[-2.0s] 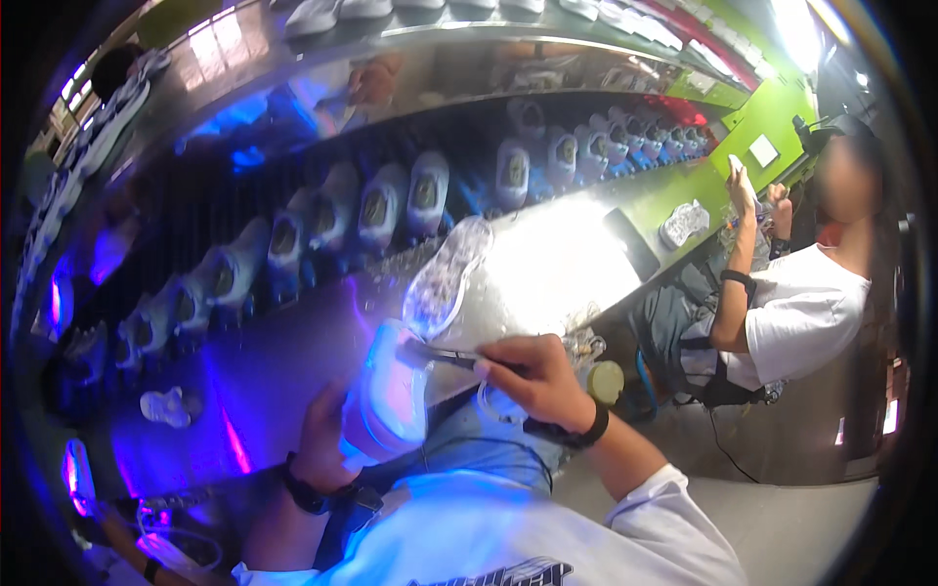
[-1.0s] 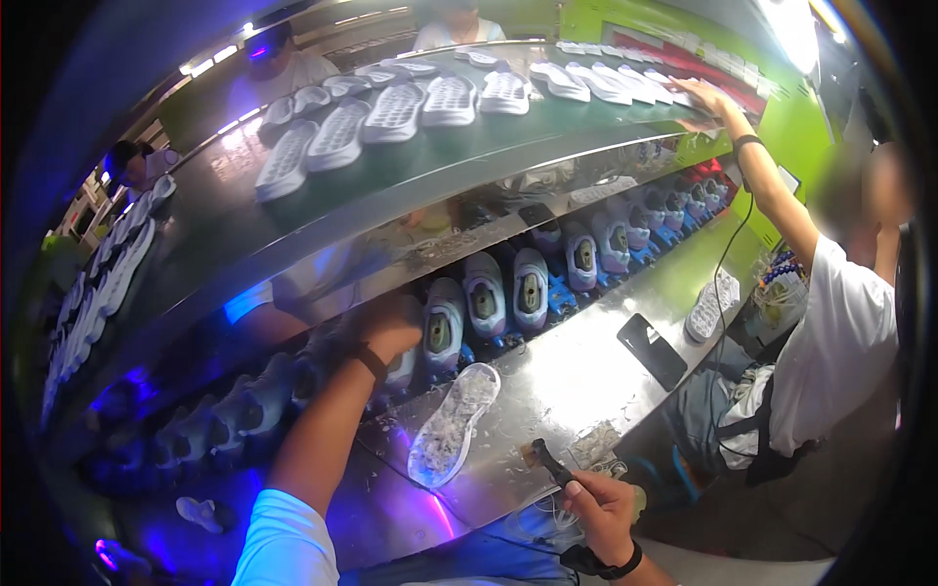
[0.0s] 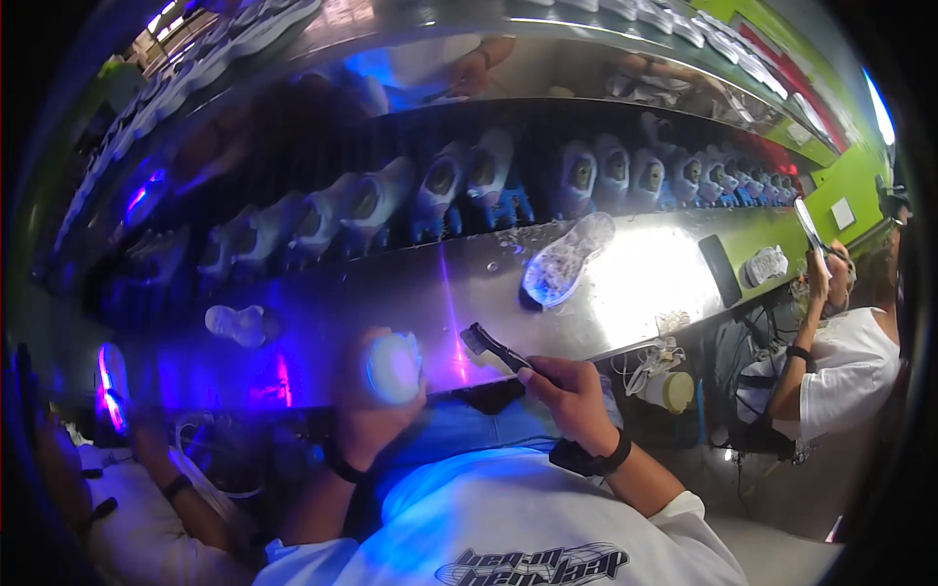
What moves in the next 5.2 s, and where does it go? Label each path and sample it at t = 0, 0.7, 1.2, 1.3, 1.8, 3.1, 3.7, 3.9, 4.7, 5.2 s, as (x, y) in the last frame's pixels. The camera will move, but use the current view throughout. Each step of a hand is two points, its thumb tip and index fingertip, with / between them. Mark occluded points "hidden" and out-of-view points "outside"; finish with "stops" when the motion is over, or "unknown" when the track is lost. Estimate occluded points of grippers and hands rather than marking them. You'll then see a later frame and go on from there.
black-handled brush: (500, 352) (445, 397) (465, 415) (470, 414) (480, 365) (450, 354) (473, 379) (476, 399) (503, 353) (507, 326)
white shoe on a last: (391, 368) (389, 412) (400, 396) (405, 389) (406, 353) (370, 359) (394, 379) (388, 375) (412, 358) (407, 344)
left hand: (423, 382)/(390, 336) (417, 420)/(391, 384) (423, 406)/(399, 359) (425, 399)/(401, 353) (415, 377)/(402, 324) (387, 386)/(363, 319) (401, 404)/(392, 343) (385, 386)/(380, 340) (369, 346)/(389, 336) (386, 368)/(422, 388)
right hand: (523, 371)/(521, 368) (470, 408)/(470, 412) (490, 433)/(489, 420) (495, 433)/(494, 416) (513, 383)/(508, 361) (472, 373)/(472, 360) (502, 397)/(501, 380) (509, 412)/(506, 392) (558, 366)/(551, 337) (551, 337)/(543, 307)

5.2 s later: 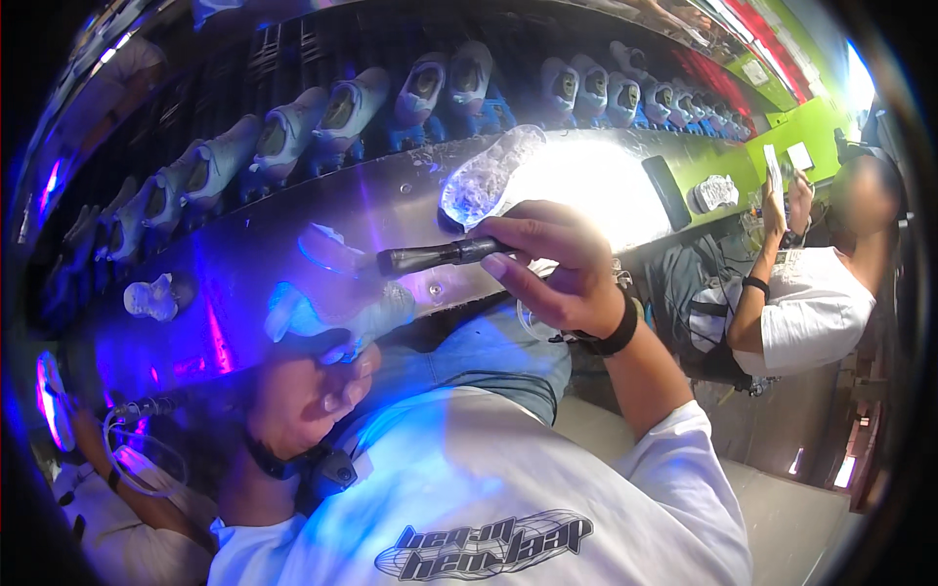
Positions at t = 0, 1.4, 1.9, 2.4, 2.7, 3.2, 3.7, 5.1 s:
black-handled brush: (440, 255) (574, 255) (580, 258) (484, 293) (404, 302) (339, 298) (339, 355) (332, 289)
white shoe on a last: (331, 286) (545, 76) (534, 86) stops
white shoe on a last: (419, 91) hidden (422, 88) (278, 217) (270, 301) (281, 364) (279, 371) (269, 279)
left hand: (316, 313)/(356, 330) (524, 87)/(511, 71) (427, 84)/(414, 64) (312, 241)/(286, 172) (306, 313)/(260, 259) (316, 370)/(279, 337) (310, 366)/(272, 336) (292, 309)/(265, 259)
right hand: (491, 266)/(480, 231) (588, 274)/(575, 272) (595, 280)/(582, 277) (514, 320)/(499, 312) (435, 324)/(453, 347) (358, 310)/(370, 320) (361, 368)/(366, 369) (354, 305)/(349, 285)

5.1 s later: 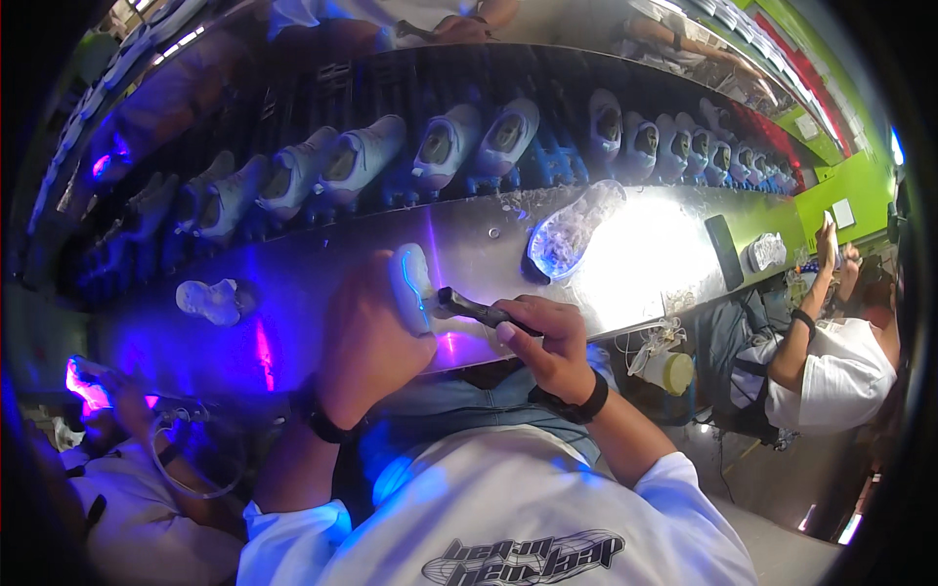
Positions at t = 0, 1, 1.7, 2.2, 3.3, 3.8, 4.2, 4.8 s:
black-handled brush: (476, 311) (473, 336) (519, 383) (553, 391) (580, 332) (587, 307) (679, 286) (648, 298)
white shoe on a last: (412, 290) (402, 344) (422, 354) (425, 340) (439, 333) (474, 348) (575, 157) (573, 137)
white shoe on a last: (506, 138) (506, 138) (506, 138) (506, 138) (506, 138) (506, 138) (535, 134) (561, 132)
left hand: (422, 326)/(409, 269) (402, 375)/(375, 298) (424, 390)/(407, 320) (412, 334)/(412, 312) (422, 344)/(493, 378) (485, 327)/(516, 334) (604, 147)/(587, 122) (590, 116)/(580, 88)
right hand: (501, 329)/(494, 309) (509, 360)/(506, 343) (553, 398)/(547, 381) (594, 406)/(589, 381) (614, 344)/(605, 318) (621, 329)/(615, 315) (686, 313)/(677, 304) (659, 322)/(651, 318)

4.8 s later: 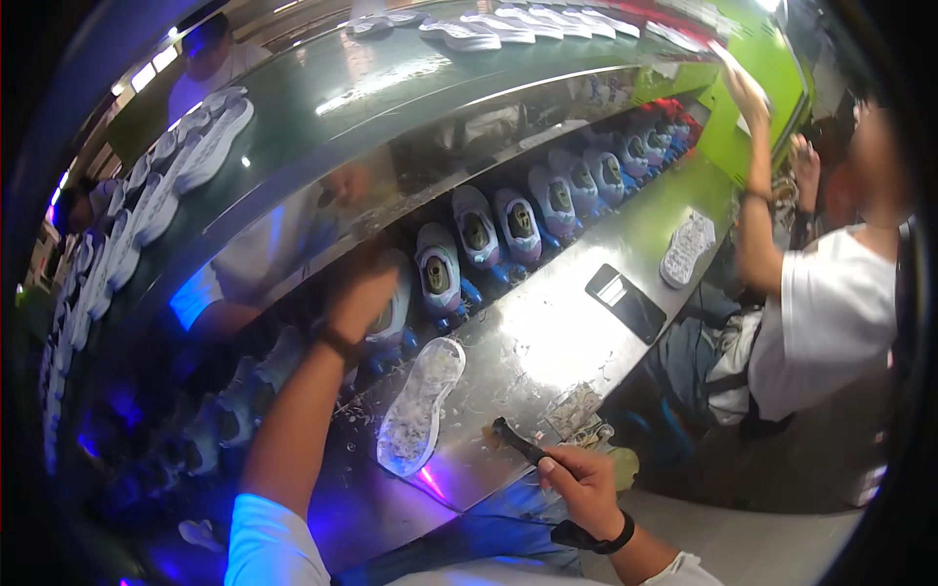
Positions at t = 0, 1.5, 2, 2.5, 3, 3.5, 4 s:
black-handled brush: (520, 444) (349, 540) (363, 585) outside (352, 575) (323, 548) (348, 547)
white shoe on a last: (387, 300) (356, 568) (360, 571) (361, 556) (360, 526) (317, 505) (309, 496)
left hand: (403, 269)/(386, 239) outside/(297, 581) outside/(301, 582) (341, 585)/(295, 569) (326, 573)/(286, 547) (312, 560)/(275, 528) (306, 559)/(263, 518)
right hand: (540, 465)/(534, 459) (367, 551)/(379, 547) outside outside (384, 583)/(370, 567) (344, 561)/(337, 544) (365, 558)/(363, 544)

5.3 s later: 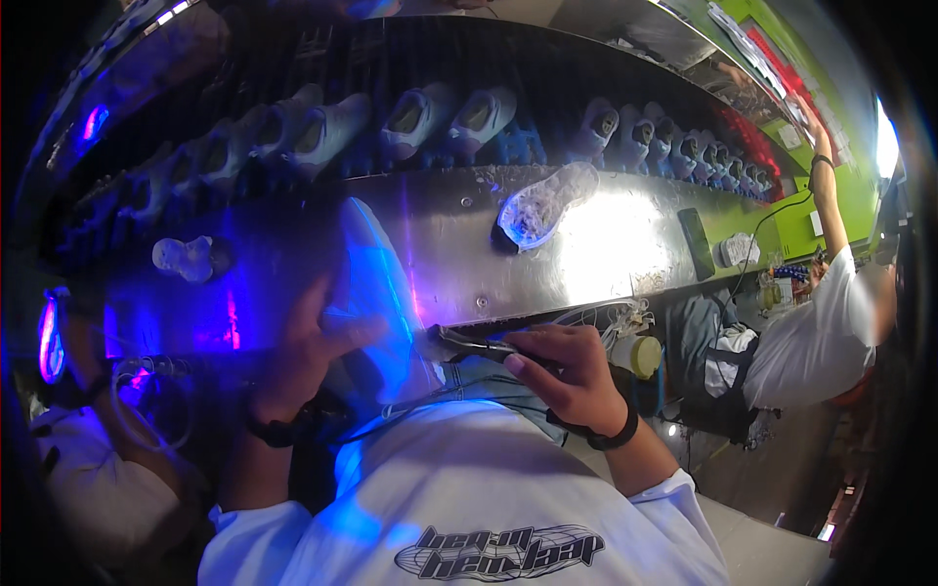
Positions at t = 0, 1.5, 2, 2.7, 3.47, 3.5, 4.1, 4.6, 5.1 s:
black-handled brush: (475, 344) (525, 274) (544, 278) (632, 263) (636, 264) (646, 263) (503, 401) (455, 286) (420, 293)
white shoe on a last: (381, 305) (404, 291) (414, 309) (567, 124) (547, 117) stops
white shoe on a last: (481, 120) (481, 120) (481, 120) (448, 120) (413, 121) (404, 126) (270, 201) (299, 255) (363, 344)
left hand: (376, 317)/(370, 269) (393, 312)/(423, 341) (396, 303)/(449, 335) (578, 131)/(562, 97) (438, 126)/(436, 98) (426, 122)/(422, 95) (277, 252)/(258, 197) (340, 287)/(303, 240) (374, 352)/(345, 311)
right hand: (510, 361)/(507, 342) (567, 288)/(560, 257) (570, 294)/(560, 281) (639, 290)/(633, 283) (640, 311)/(624, 287) (652, 318)/(631, 281) outside/(631, 390) (475, 328)/(475, 311) (442, 310)/(438, 327)

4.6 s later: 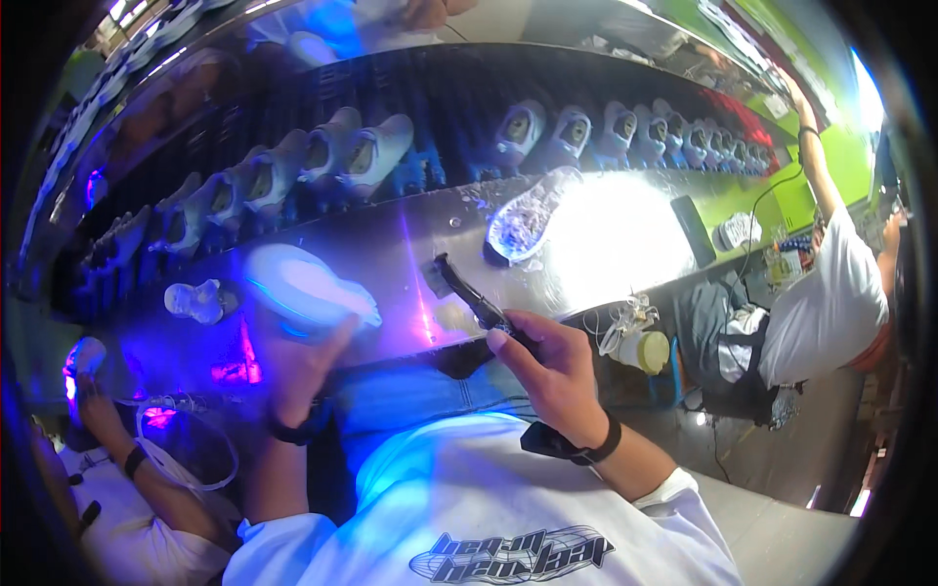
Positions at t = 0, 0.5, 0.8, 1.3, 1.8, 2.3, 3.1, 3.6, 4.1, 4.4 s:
black-handled brush: (473, 300) (435, 315) (423, 321) (426, 365) (436, 380) (463, 377) (436, 314) (426, 324) (448, 292) (457, 296)
white shoe on a last: (308, 290) (365, 371) (366, 377) (365, 382) (372, 380) (391, 354) (371, 301) (348, 283) (370, 338) (399, 373)
left hand: (355, 315)/(314, 269) (394, 379)/(363, 337) (396, 387)/(365, 353) (389, 389)/(359, 359) (394, 386)/(365, 347) (400, 371)/(383, 311) (387, 333)/(369, 276) (373, 333)/(359, 290) (384, 381)/(327, 287) (421, 429)/(370, 307)
right hand: (499, 339)/(496, 324) (459, 330)/(457, 348) (445, 333)/(443, 338) (453, 371)/(452, 377) (464, 390)/(461, 392) (488, 393)/(483, 376) (465, 326)/(455, 308) (450, 339)/(444, 323) (480, 315)/(473, 308) (497, 316)/(490, 304)

